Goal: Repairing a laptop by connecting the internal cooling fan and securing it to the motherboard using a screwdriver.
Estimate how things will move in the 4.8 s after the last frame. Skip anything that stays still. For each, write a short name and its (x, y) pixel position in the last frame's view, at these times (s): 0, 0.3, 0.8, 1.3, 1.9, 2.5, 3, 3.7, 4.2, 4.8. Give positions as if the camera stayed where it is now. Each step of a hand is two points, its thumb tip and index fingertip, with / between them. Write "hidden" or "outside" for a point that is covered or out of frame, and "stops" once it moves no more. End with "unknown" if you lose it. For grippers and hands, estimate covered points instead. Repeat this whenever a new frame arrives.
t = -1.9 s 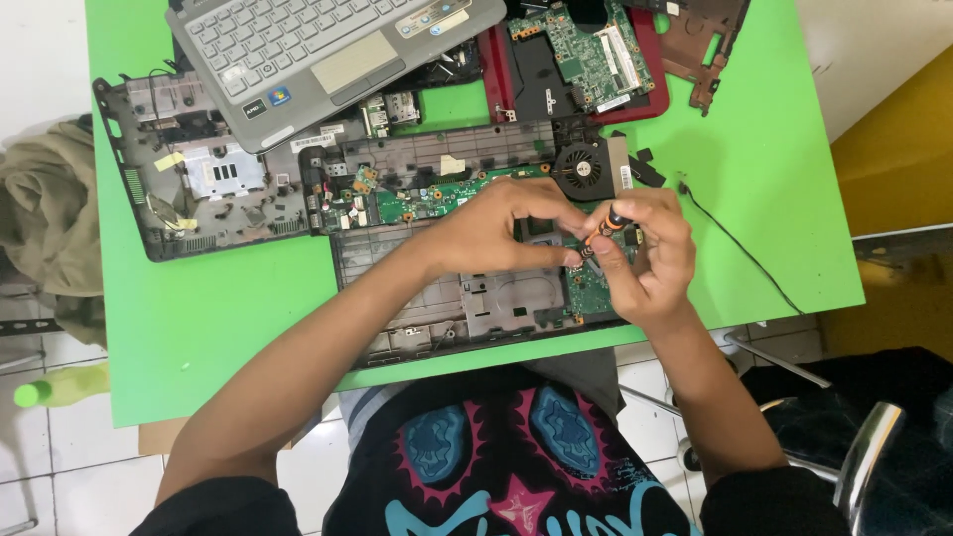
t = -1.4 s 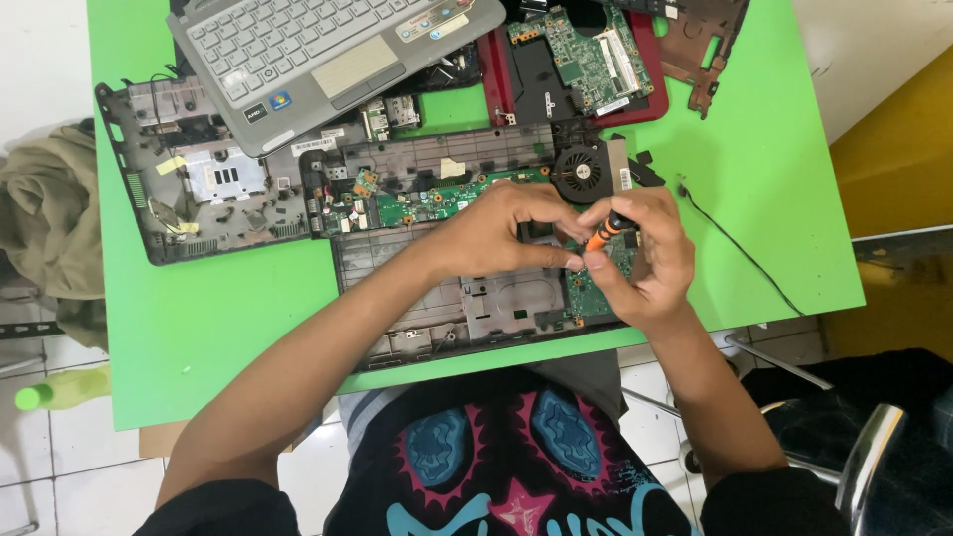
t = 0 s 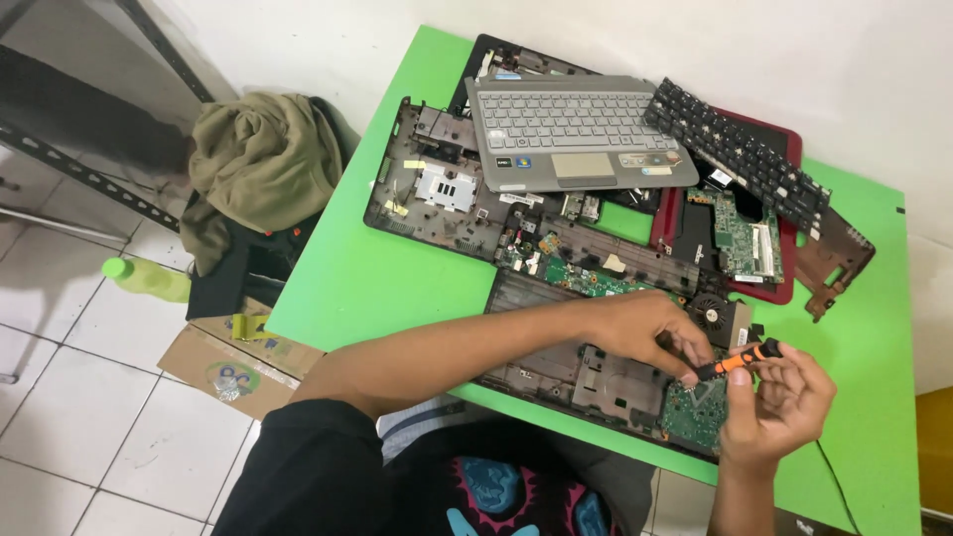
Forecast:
left hand: (691, 386)/(709, 372) (690, 384)/(710, 372) (691, 382)/(711, 371) (689, 381)/(708, 366) (694, 378)/(722, 365) (689, 388)/(722, 376) (696, 393)/(713, 378) (693, 393)/(715, 377) (691, 393)/(700, 382) (694, 400)/(686, 375)
right hand: (742, 366)/(784, 351) (748, 367)/(784, 353) (749, 366)/(784, 349) (743, 363)/(782, 349) (746, 369)/(786, 358) (736, 366)/(782, 366) (721, 369)/(775, 368) (729, 371)/(781, 366) (734, 370)/(784, 372) (725, 374)/(779, 353)

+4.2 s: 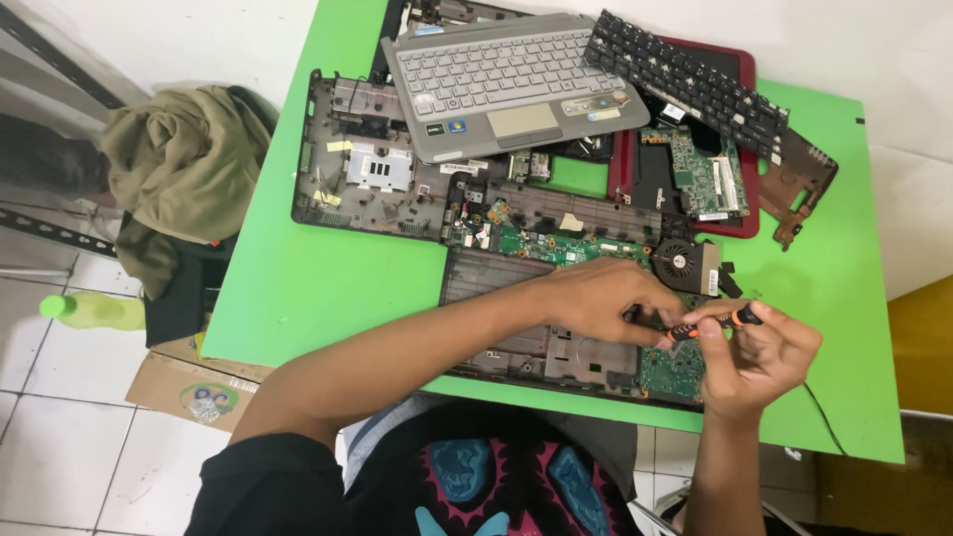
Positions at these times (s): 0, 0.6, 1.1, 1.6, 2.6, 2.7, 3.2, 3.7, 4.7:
right hand: (706, 318)/(757, 313) (698, 322)/(750, 293) (704, 320)/(751, 297) (702, 319)/(752, 285) (718, 317)/(770, 309) (715, 317)/(763, 308) (712, 314)/(755, 291) (702, 317)/(749, 292) (693, 321)/(740, 285)

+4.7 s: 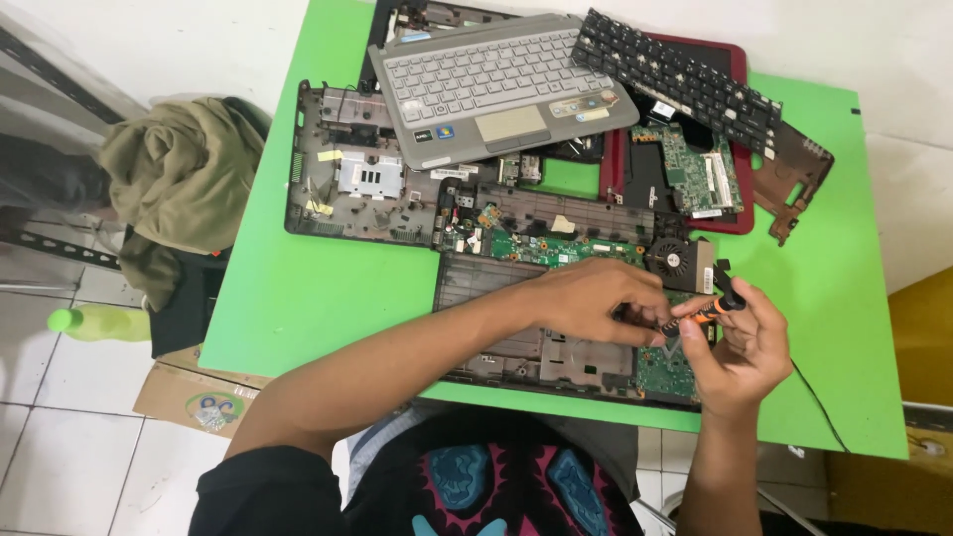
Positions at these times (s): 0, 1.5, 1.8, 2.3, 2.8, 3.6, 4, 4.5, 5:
orange and black screwdriver: (703, 314) (695, 299) stops
left hand: (659, 345)/(661, 332) (679, 325)/(670, 313) (674, 326)/(670, 313) (664, 327)/(681, 313) (669, 327)/(679, 312) (669, 331)/(683, 308) (674, 333)/(683, 307) (671, 330)/(678, 312) (667, 332)/(668, 318)
right hand: (688, 320)/(733, 282) (684, 308)/(712, 267) (693, 298)/(728, 258) (685, 309)/(729, 282) (691, 307)/(731, 284) (701, 313)/(733, 280) (702, 313)/(745, 280) (703, 313)/(734, 280) (691, 312)/(725, 273)

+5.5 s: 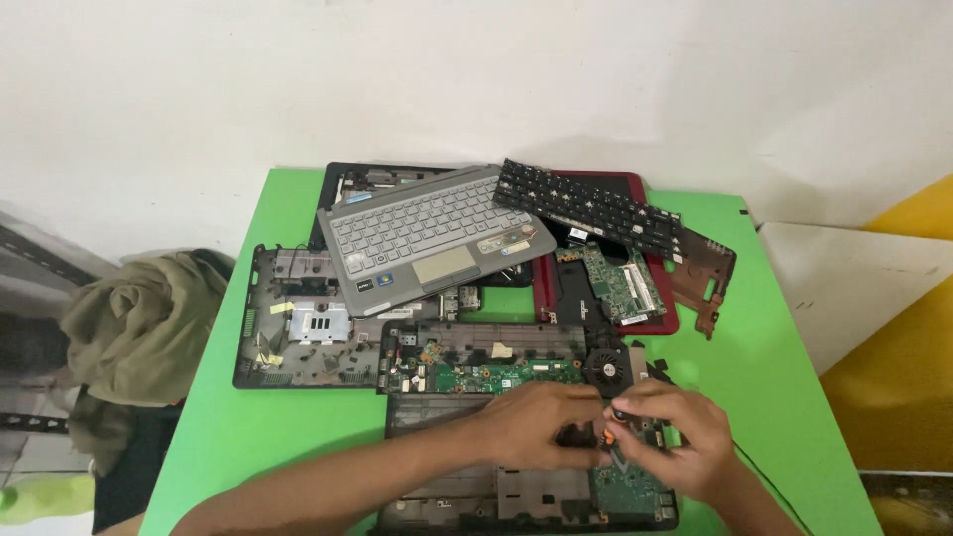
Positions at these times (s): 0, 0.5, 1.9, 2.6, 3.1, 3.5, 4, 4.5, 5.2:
orange and black screwdriver: (612, 426) (599, 408) (618, 420) (607, 408) (608, 387) (613, 366) (621, 397) (633, 411) (635, 442)
left hand: (604, 461)/(601, 436) (604, 452)/(594, 433) (610, 452)/(615, 429) (609, 454)/(611, 429) (606, 426)/(612, 406) (600, 412)/(613, 383) (610, 436)/(612, 414) (615, 450)/(626, 423) (613, 463)/(629, 440)
right hand: (609, 429)/(615, 404) (585, 395)/(590, 386) (626, 432)/(633, 421) (615, 409)/(613, 397) (618, 368)/(606, 348) (629, 343)/(618, 321) (619, 397)/(623, 350) (632, 408)/(643, 377) (637, 443)/(653, 423)

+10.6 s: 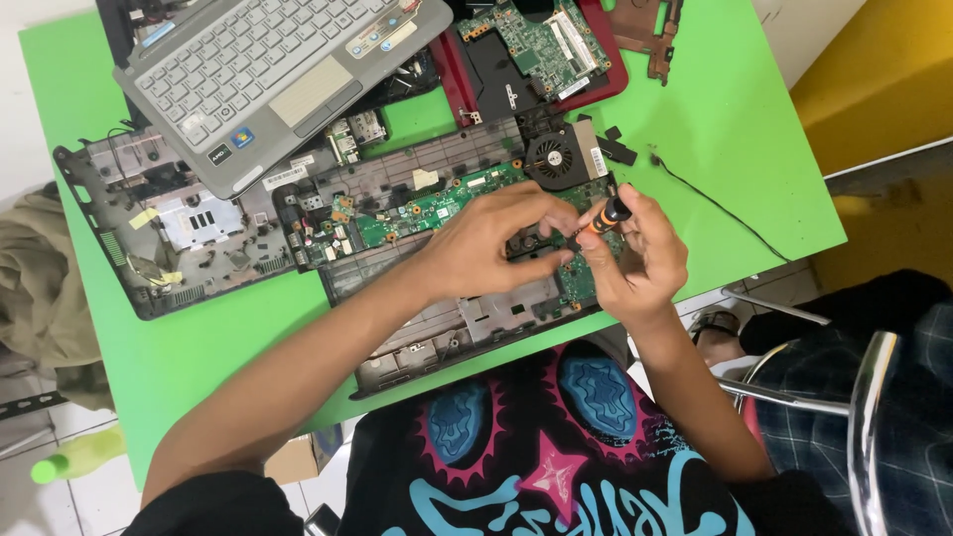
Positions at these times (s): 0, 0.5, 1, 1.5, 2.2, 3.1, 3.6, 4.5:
right hand: (587, 233)/(625, 185) (581, 228)/(612, 180) (586, 230)/(625, 179) (582, 227)/(618, 181) (588, 228)/(624, 184) (587, 226)/(624, 184) (580, 231)/(613, 199) (602, 223)/(646, 192)

